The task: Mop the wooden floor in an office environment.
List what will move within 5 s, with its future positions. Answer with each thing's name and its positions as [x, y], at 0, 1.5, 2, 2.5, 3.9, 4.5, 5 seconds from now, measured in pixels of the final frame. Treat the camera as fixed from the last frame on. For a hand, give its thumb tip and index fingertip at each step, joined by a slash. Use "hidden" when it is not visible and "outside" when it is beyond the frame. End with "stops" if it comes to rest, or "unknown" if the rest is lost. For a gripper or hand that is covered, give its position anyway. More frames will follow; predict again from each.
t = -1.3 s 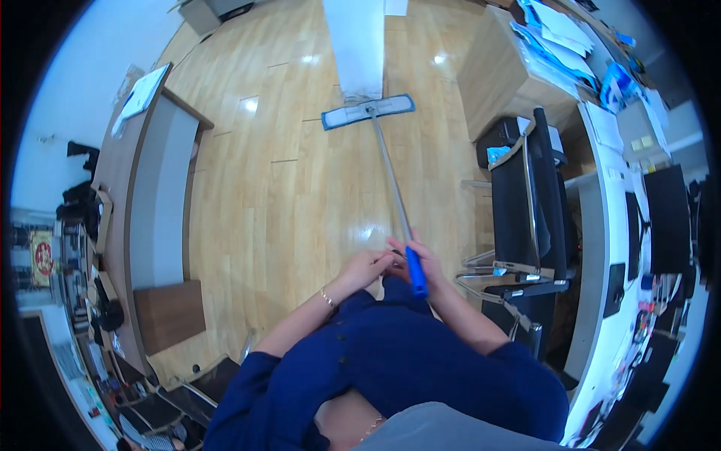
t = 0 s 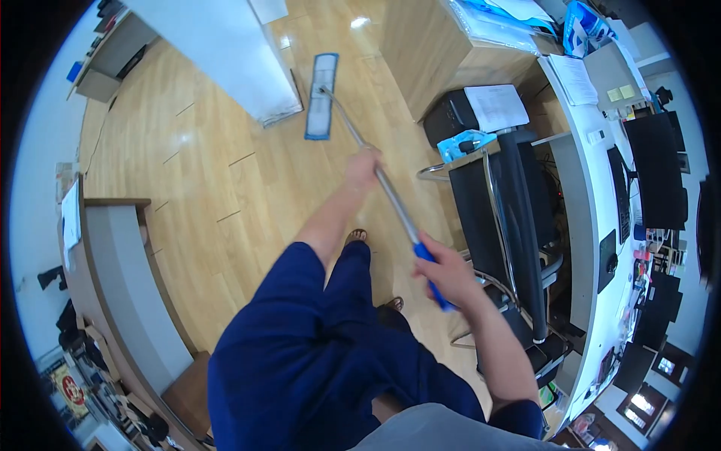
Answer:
flat mop with blue grip: [367, 154] [429, 367] [348, 391] [231, 427] [420, 448] outside outside
left hand: [379, 169]/[378, 163] [453, 397]/[454, 390] [418, 395]/[414, 389] [259, 387]/[259, 391] [473, 416]/[467, 415] [373, 449]/[363, 447] outside
right hand: [417, 266]/[422, 233] outside outside outside outside outside outside

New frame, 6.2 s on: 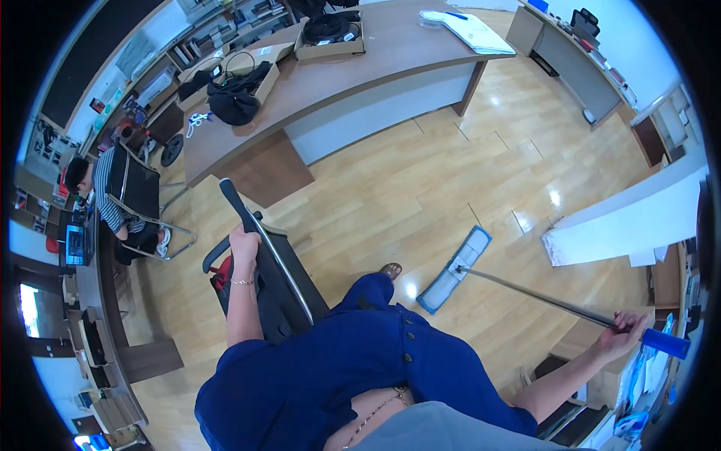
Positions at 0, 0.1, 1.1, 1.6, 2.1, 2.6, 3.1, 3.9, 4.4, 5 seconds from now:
flat mop with blue grip: [543, 298] [547, 288] [528, 306] [498, 370] [434, 394] [304, 423] [258, 406] [216, 343] [184, 244] [158, 216]
black chair with red-black backpack: [268, 276] [275, 268] [400, 177] [393, 174] stops
left hand: [258, 238]/[260, 229] [267, 226]/[270, 216] [445, 196]/[457, 197] [428, 169]/[436, 167] [444, 384]/[451, 380] [358, 430]/[348, 423] [299, 415]/[297, 412] [260, 335]/[258, 335] [224, 243]/[223, 244] [192, 212]/[190, 218]
right hand: [647, 317]/[632, 326] [652, 303]/[638, 312] [621, 389]/[605, 390] outside outside unknown

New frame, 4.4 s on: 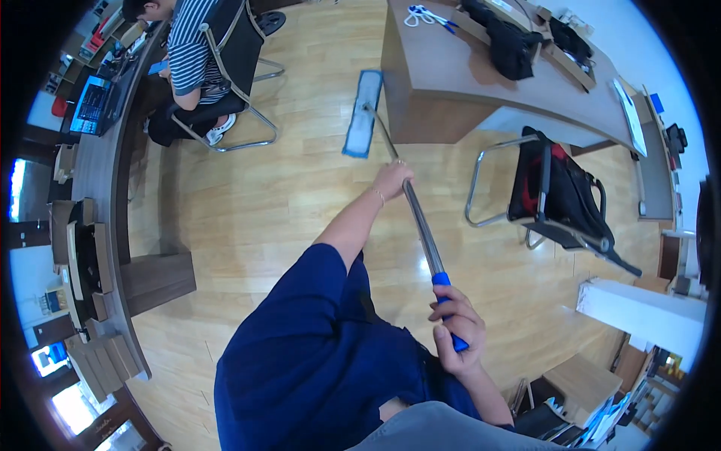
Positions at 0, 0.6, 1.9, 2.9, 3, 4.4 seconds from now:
flat mop with blue grip: [403, 176] [356, 102] [354, 343] [300, 440] [310, 444] [231, 362]
left hand: [410, 184]/[406, 185] [376, 118]/[367, 125] [388, 312]/[384, 311] [302, 390]/[300, 393] [316, 394]/[313, 396] [266, 318]/[261, 320]
right hand: [436, 326]/[443, 332] [449, 191]/[453, 194] outside outside outside outside

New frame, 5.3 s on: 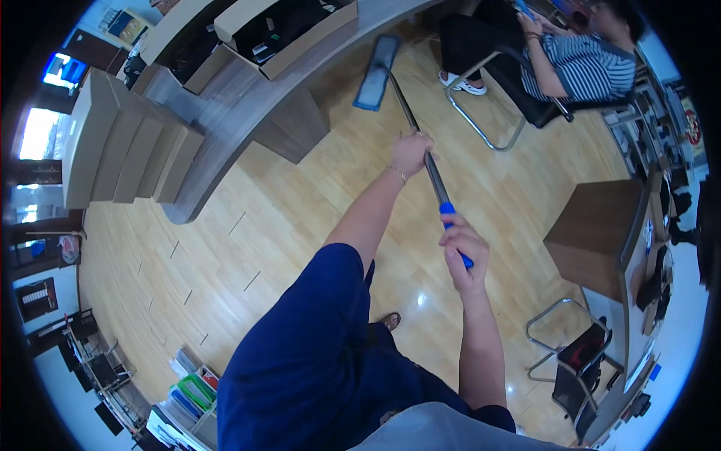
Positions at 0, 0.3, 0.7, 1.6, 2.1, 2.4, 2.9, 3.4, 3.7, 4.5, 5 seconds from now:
flat mop with blue grip: [419, 141] [388, 124] [420, 312] [266, 389] [298, 437] outside outside outside [298, 442] outside outside
left hand: [436, 161]/[427, 156] [409, 127]/[401, 131] [447, 293]/[438, 298] [283, 339]/[281, 336] [304, 380]/[294, 375] [365, 450]/[366, 450] outside [351, 446]/[350, 444] [304, 388]/[296, 385] outside unknown
right hand: [451, 249]/[450, 251] [447, 230]/[450, 228] [453, 446]/[455, 443] outside outside outside outside outside outside outside outside

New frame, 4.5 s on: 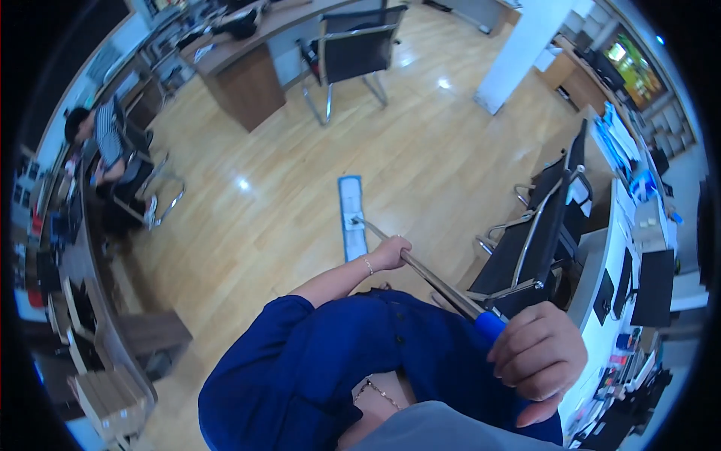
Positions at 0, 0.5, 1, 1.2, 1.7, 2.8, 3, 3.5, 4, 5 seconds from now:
flat mop with blue grip: [403, 255] [375, 162] [362, 141] [355, 162] [304, 273] [354, 287] [358, 295] [426, 245] [486, 192] [385, 284]
left hand: [408, 257]/[399, 254] [194, 105]/[208, 45] outside/[232, 9] [208, 20]/[221, 29] [250, 146]/[257, 143] [345, 319]/[351, 314] [343, 320]/[348, 314] [404, 270]/[406, 268] [473, 199]/[474, 202] [365, 287]/[371, 285]
right hand: [511, 423]/[517, 390] [320, 179]/[333, 177] [329, 168]/[333, 171] [329, 192]/[334, 197] [314, 296]/[313, 302] [238, 387]/[284, 375] [251, 388]/[279, 387] [368, 331]/[375, 329] [461, 211]/[463, 217] [261, 357]/[279, 353]

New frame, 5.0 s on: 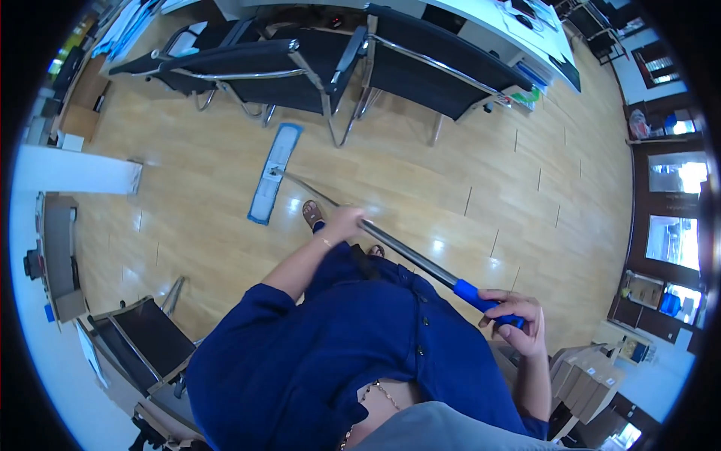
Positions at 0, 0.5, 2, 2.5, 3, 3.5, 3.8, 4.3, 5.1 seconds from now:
flat mop with blue grip: [358, 220] [338, 195] [308, 146] [287, 167] [261, 168] [241, 196] [245, 202] [280, 191] [232, 140]
black chrome-frame armchair: [434, 73] [434, 73] [525, 132] [554, 141] [551, 125] stops
black chrome-frame armchair: [276, 77] [276, 77] [276, 77] [276, 77] [276, 77] [290, 77] [290, 79] [333, 66] [433, 107]
left hand: [367, 229]/[362, 224] [341, 191]/[329, 193] [305, 127]/[304, 142] [278, 157]/[275, 165] [233, 172]/[234, 176] [223, 208]/[231, 208] [235, 201]/[244, 203] [268, 191]/[277, 198] [265, 122]/[263, 133]
right hand: [502, 326]/[489, 309] [507, 215]/[491, 205] [602, 188]/[597, 181] [604, 210]/[603, 203] [411, 62]/[401, 22] [299, 96]/[287, 71] [294, 83]/[286, 79] [410, 45]/[409, 41] [533, 169]/[524, 170]

